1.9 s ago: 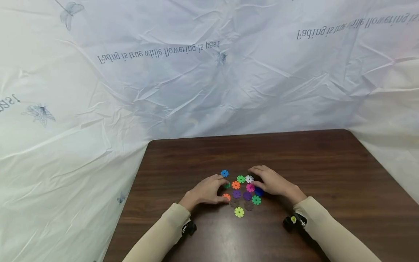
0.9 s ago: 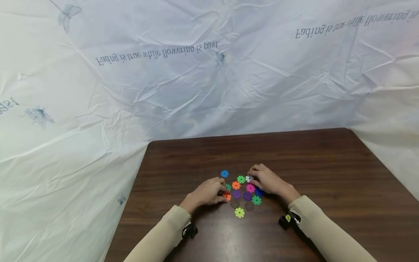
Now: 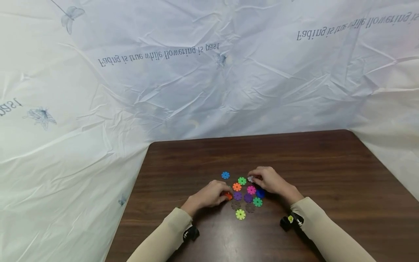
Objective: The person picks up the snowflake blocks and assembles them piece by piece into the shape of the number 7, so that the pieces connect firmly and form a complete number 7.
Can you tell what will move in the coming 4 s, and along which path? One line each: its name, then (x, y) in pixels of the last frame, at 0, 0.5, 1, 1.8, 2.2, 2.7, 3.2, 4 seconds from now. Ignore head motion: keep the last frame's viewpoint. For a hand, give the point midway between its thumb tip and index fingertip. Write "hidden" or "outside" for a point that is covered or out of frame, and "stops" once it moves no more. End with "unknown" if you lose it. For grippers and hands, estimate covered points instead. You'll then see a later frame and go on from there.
orange snowflake block: (229, 196) (229, 188) (227, 182) (231, 178) stops
white snowflake block: (251, 178) (250, 176) (248, 175) (243, 173) (242, 174) (240, 175) stops
left hand: (233, 198) (233, 190) (232, 183) stops
right hand: (252, 180) (251, 177) (249, 175) (245, 174) (244, 174) (243, 175) stops

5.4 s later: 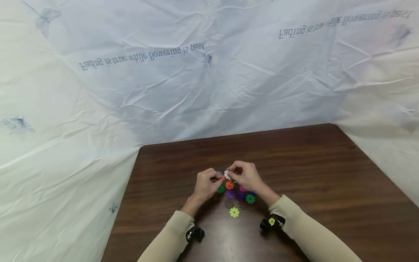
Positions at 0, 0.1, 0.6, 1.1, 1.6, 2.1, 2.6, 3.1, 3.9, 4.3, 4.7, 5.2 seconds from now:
orange snowflake block: (223, 178) (223, 178) (223, 176) (222, 177) (219, 176) (215, 175) (215, 174) (214, 175) (214, 175) (213, 174) (215, 174) (218, 177)
pink snowflake block: (243, 189) (243, 189) (243, 189) (243, 189) (243, 189) (243, 189) (243, 189) (243, 187) (242, 187) (240, 180) (237, 177) (234, 174)
right hand: (229, 174) (229, 174) (229, 173) (229, 172) (234, 172) (237, 179) (242, 186) (243, 188) (243, 190) (241, 183) (237, 180) (234, 177)

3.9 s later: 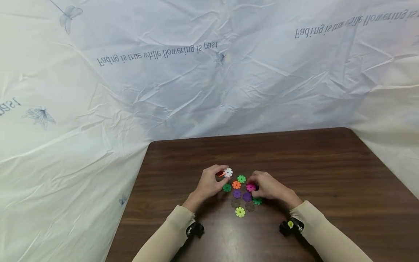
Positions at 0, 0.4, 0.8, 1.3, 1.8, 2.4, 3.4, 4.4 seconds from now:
orange snowflake block: (222, 174) (222, 174) (224, 173) (226, 176) (227, 178) (226, 180) (229, 182) (224, 179)
white snowflake block: (228, 172) (228, 173) (229, 173) (232, 175) (233, 176) (233, 179) (235, 180) (231, 178)
pink snowflake block: (251, 188) (249, 181) (246, 177) (243, 174) (242, 175) (241, 177) (243, 178) (239, 177)
left hand: (232, 174) (232, 175) (232, 175) (235, 176) (236, 177) (237, 179) (240, 180) (236, 180)
right hand: (251, 191) (249, 184) (246, 180) (243, 178) (242, 178) (241, 179) (243, 181) (239, 178)

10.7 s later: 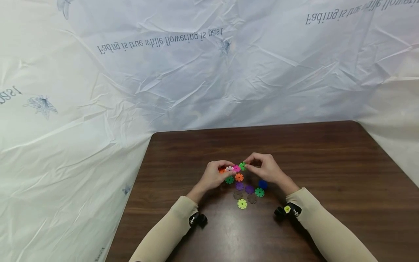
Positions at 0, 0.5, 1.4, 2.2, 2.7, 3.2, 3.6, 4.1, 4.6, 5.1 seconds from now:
right hand: (247, 167) (247, 167) (246, 166) (242, 169) (243, 168) (240, 173) (240, 177) (240, 180) (242, 179) (244, 175)

